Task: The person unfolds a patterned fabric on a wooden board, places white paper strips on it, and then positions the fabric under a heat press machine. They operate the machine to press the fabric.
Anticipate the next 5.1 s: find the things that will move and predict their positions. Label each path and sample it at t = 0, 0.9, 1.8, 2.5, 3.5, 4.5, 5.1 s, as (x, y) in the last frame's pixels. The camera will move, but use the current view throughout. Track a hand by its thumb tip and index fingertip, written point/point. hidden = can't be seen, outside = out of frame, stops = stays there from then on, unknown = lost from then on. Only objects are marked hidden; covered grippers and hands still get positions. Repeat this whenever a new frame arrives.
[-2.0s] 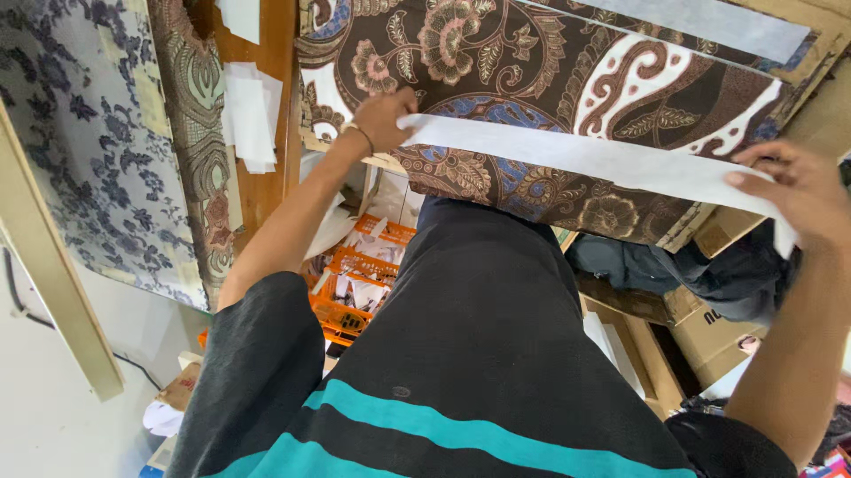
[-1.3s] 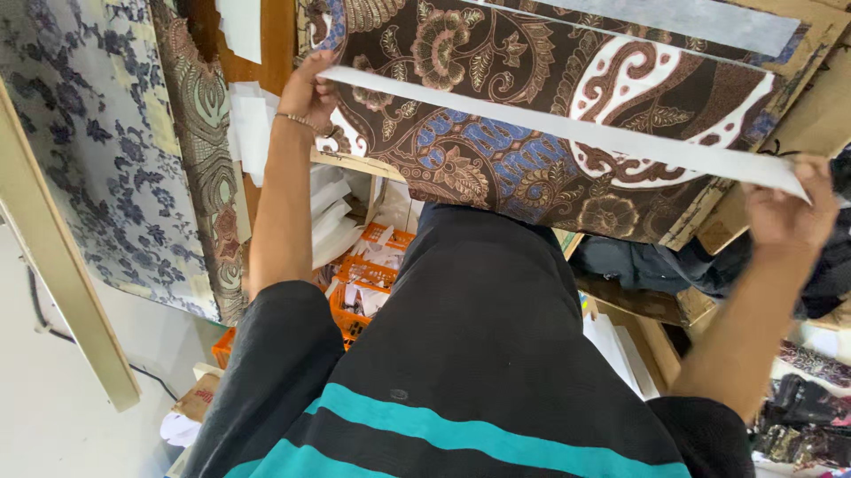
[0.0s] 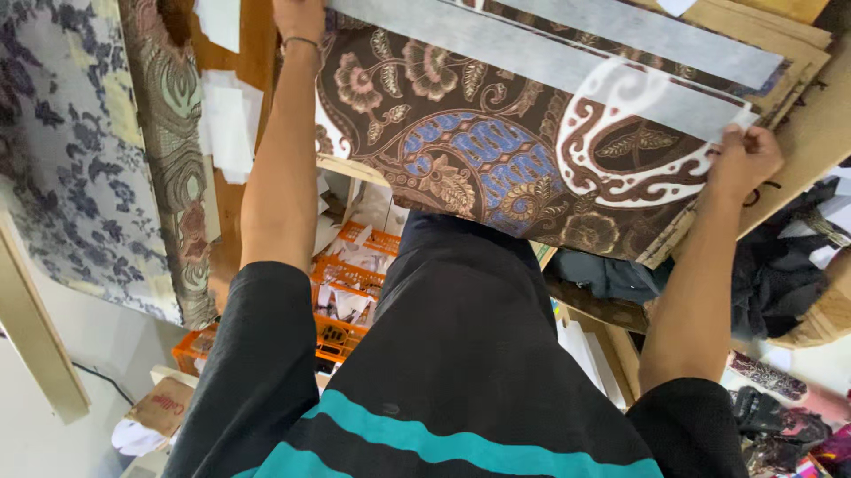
long white paper strip: (532, 56) (541, 50) (533, 52) (468, 49) (402, 21) stops
left hand: outside outside outside (347, 26)/(324, 6) (362, 29)/(330, 2) (374, 26)/outside (379, 30)/outside
right hand: (732, 124)/(737, 129) (732, 122)/(731, 128) (728, 119)/(731, 121) (569, 106)/(592, 85) outside outside outside

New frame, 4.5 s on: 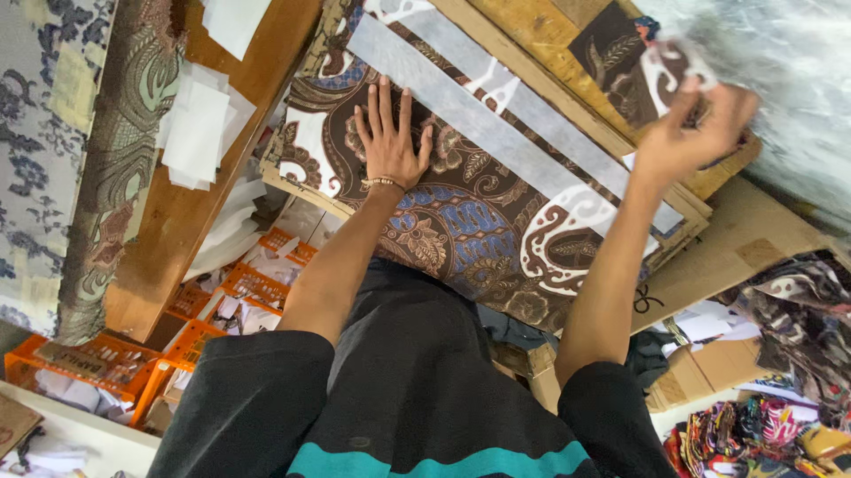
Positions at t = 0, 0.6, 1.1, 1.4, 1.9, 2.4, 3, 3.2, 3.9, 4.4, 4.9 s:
small brown and white swirl fabric piece: (672, 80) (676, 179) (445, 207) (386, 208) (400, 210) (411, 213) (414, 205) (412, 203) (403, 206) (401, 185) (387, 124)
left hand: (427, 128)/(404, 89) (434, 136)/(408, 97) (408, 169)/(441, 183) (373, 185)/(392, 189) (366, 175)/(382, 179) (378, 205)/(376, 190) (356, 209)/(356, 198) (356, 210)/(355, 197) (399, 215)/(397, 204) (384, 172)/(387, 170) (350, 97)/(336, 90)
right hand: (694, 78)/(693, 97) (701, 208)/(697, 202) (416, 248)/(419, 257) (372, 243)/(379, 249) (425, 229)/(426, 227) (421, 237)/(435, 230) (374, 216)/(378, 210) (373, 214)/(377, 212) (402, 219)/(404, 216) (417, 201)/(415, 190) (417, 136)/(420, 125)

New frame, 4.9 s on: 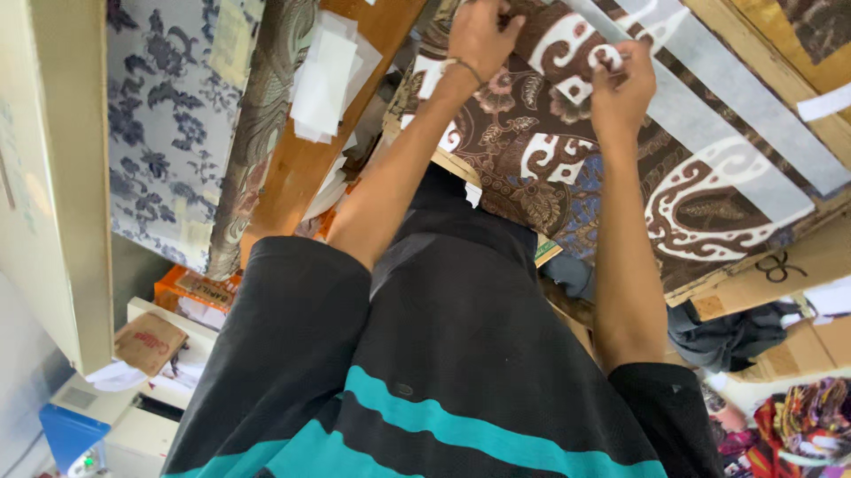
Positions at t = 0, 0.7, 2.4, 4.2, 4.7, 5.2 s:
small brown and white swirl fabric piece: (565, 53) (595, 29) stops
short white paper piece: hidden hidden hidden (598, 104) (580, 59) (587, 36)
left hand: (522, 20)/(506, 12) (343, 66)/(331, 56) outside (451, 2)/outside (532, 48)/(530, 35) (521, 10)/(504, 20)
right hand: (602, 68)/(611, 54) (548, 126)/(560, 102) (540, 102)/(554, 84) (577, 115)/(587, 98) (586, 83)/(603, 72) (600, 58)/(626, 41)

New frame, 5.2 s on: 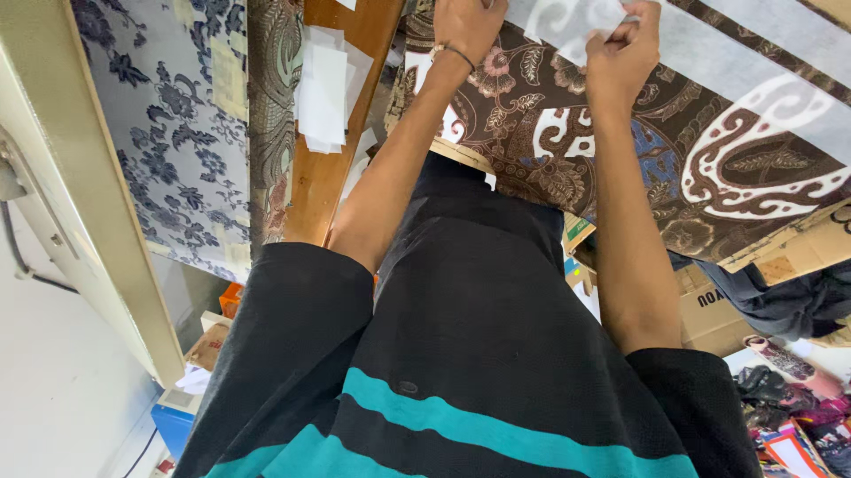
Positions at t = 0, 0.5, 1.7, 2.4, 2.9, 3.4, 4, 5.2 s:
small brown and white swirl fabric piece: (555, 131) (555, 131) (556, 45) (556, 32) stops
short white paper piece: (561, 23) (570, 33) hidden outside stops
short white paper piece: hidden hidden hidden hidden hidden hidden (496, 97) (287, 112)
left hand: outside/(488, 7) (507, 13)/(489, 19) unknown
right hand: (598, 30)/(624, 8) (632, 113)/(649, 107) (584, 53)/(591, 64) (609, 88)/(618, 92) (595, 103)/(604, 101) (570, 80)/(578, 78) (517, 85)/(519, 71) (489, 98)/(490, 92)

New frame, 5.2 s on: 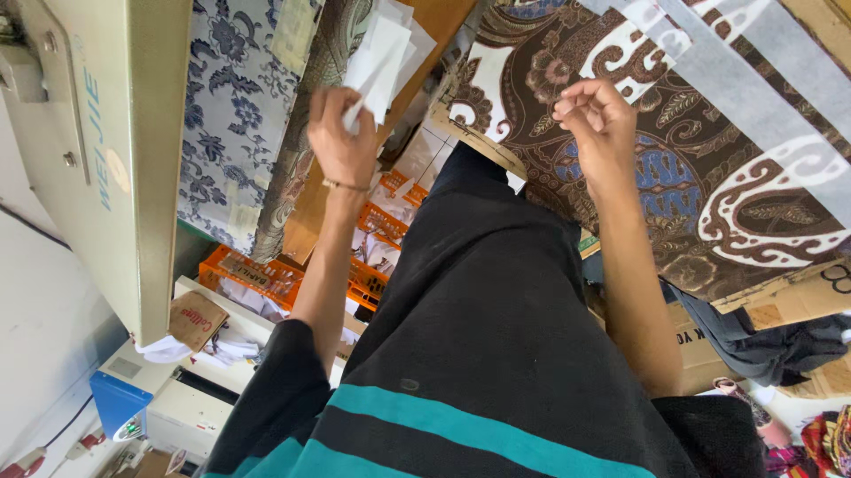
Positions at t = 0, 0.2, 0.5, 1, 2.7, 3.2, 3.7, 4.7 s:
short white paper piece: (376, 69) (375, 67) (386, 50) (383, 37) stops
left hand: (359, 107)/(355, 95) (351, 132)/(334, 115) (378, 81)/(360, 63) (417, 39)/(384, 7) unknown
right hand: (562, 101)/(565, 96) (561, 101)/(564, 96) (565, 111)/(567, 102) (584, 114)/(585, 109) (605, 130)/(608, 126) (600, 134)/(602, 127) (587, 102)/(601, 91) (647, 93)/(648, 87)

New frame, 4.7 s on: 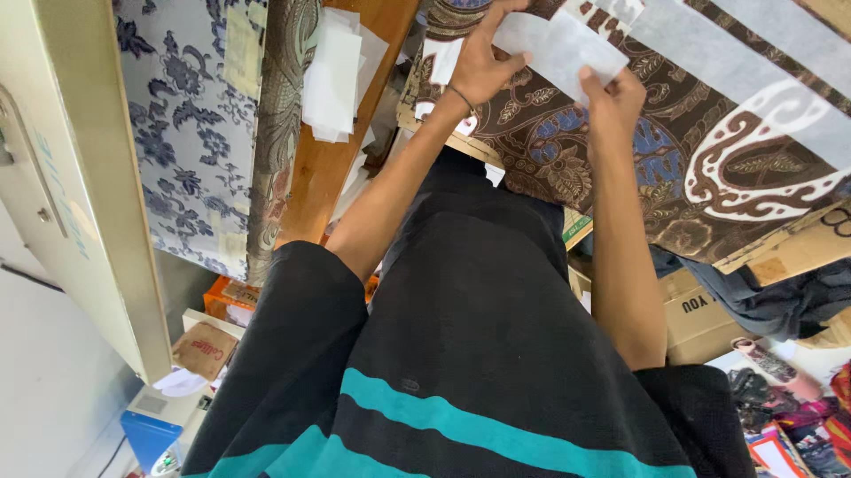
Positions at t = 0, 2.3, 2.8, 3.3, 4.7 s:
short white paper piece: (558, 50) outside stops
left hand: (529, 54)/(524, 9) (725, 61)/(718, 37) (651, 111)/(642, 92) (733, 74)/(721, 47) (697, 125)/(694, 131)

